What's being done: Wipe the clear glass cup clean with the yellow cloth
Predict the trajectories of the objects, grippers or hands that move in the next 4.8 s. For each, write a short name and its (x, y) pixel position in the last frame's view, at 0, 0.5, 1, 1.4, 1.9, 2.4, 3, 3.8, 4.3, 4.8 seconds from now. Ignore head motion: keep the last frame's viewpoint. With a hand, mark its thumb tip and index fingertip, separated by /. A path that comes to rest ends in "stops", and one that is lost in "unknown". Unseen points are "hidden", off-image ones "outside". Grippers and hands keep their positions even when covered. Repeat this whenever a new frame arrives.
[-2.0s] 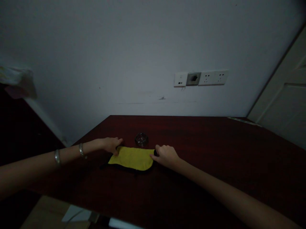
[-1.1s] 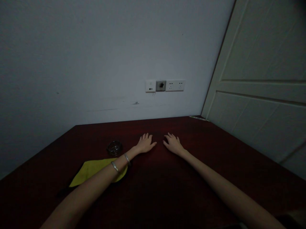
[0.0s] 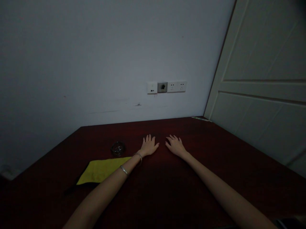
yellow cloth with black trim: (105, 170) (105, 170) (105, 170) (97, 175) (105, 160) (109, 155) (109, 155) (112, 151) (118, 147) (154, 145)
clear glass cup: (118, 149) (118, 149) (118, 149) (118, 149) (118, 149) (118, 149) (115, 144) (116, 143) (122, 139) (155, 135)
left hand: (159, 143)/(154, 137) (144, 135)/(146, 132) (93, 153)/(96, 153) (86, 169)/(96, 160) (92, 158)/(95, 156) (102, 149)/(102, 149) (103, 144)/(108, 144) (107, 139)/(113, 139) (113, 136)/(119, 135) (146, 131)/(151, 130)
right hand: (166, 143)/(167, 138) (148, 153)/(146, 151) (123, 163)/(125, 160) (123, 162)/(119, 157) (130, 147)/(126, 146) (126, 142)/(127, 138) (118, 142)/(120, 140) (115, 139)/(116, 138) unknown

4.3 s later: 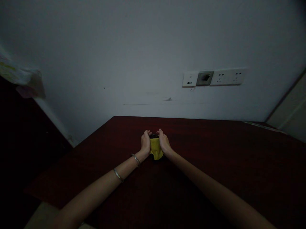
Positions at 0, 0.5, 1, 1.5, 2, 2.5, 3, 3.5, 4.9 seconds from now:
yellow cloth with black trim: (156, 148) (197, 154) (202, 159) (202, 159) (201, 161) (199, 161) (219, 166) (221, 163) (215, 151)
clear glass cup: (154, 136) (199, 141) (205, 145) (204, 145) (203, 147) (203, 147) hidden hidden hidden
left hand: (146, 132)/(151, 131) (187, 132)/(191, 132) (194, 137)/(198, 138) (194, 139)/(199, 139) (185, 133)/(188, 130) (180, 130)/(182, 126) (215, 147)/(209, 128) (229, 175)/(223, 142) (197, 140)/(202, 141)

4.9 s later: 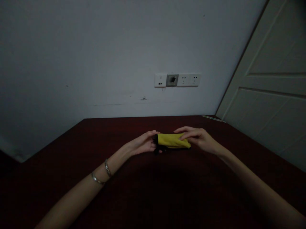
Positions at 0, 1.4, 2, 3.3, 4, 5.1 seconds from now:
yellow cloth with black trim: (172, 141) (174, 130) (163, 136) (166, 133) (177, 130) (172, 126)
left hand: (157, 133)/(163, 134) (165, 150)/(159, 129) (167, 150)/(163, 134) (166, 149)/(162, 137) (167, 149)/(161, 133) (162, 151)/(161, 134)
right hand: (184, 138)/(180, 142) (176, 132)/(169, 128) (166, 142)/(165, 143) (166, 134)/(162, 135) (175, 126)/(170, 121) (173, 129)/(166, 123)

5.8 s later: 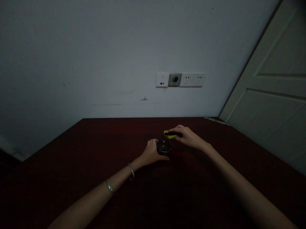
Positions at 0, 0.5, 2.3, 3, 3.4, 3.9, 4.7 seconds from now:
yellow cloth with black trim: (173, 135) (164, 144) (169, 134) (169, 134) (166, 140) (163, 140) (162, 146)
right hand: (176, 137)/(167, 132) (170, 145)/(162, 147) (170, 151)/(167, 154) (164, 155)/(165, 152) (168, 152)/(165, 154) stops

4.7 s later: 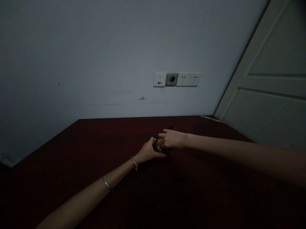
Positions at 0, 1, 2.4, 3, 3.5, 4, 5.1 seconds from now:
yellow cloth with black trim: (161, 142) (162, 139) (173, 145) (166, 131) (160, 143) stops
left hand: (165, 157)/(158, 144) (162, 157)/(158, 132) (165, 154)/(159, 137) (164, 156)/(160, 138) (164, 156)/(160, 136) (164, 155)/(158, 135) (163, 155)/(160, 139)
right hand: (166, 147)/(165, 148) (164, 148)/(164, 150) (160, 149)/(158, 146) (168, 135)/(160, 129) (167, 147)/(163, 150) (170, 148)/(165, 152) (167, 146)/(165, 150)

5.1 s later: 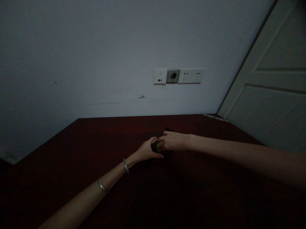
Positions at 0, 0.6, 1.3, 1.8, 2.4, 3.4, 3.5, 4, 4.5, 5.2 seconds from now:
yellow cloth with black trim: (162, 144) (159, 144) (160, 143) (160, 145) (161, 146) (166, 149) (166, 148) (168, 142) (163, 143) (159, 146)
left hand: (162, 158)/(159, 140) (162, 158)/(159, 141) (162, 158)/(159, 140) (161, 159)/(159, 141) (161, 159)/(159, 141) (162, 160)/(159, 142) (162, 160)/(159, 142) (162, 161)/(159, 142) (163, 161)/(158, 141) (157, 166)/(158, 143)
right hand: (167, 148)/(165, 152) (170, 148)/(158, 148) (168, 145)/(159, 146) (168, 146)/(164, 149) (171, 151)/(164, 151) (164, 157)/(165, 155) (165, 157)/(165, 156) (173, 147)/(165, 149) (174, 146)/(160, 147) (165, 145)/(160, 149)

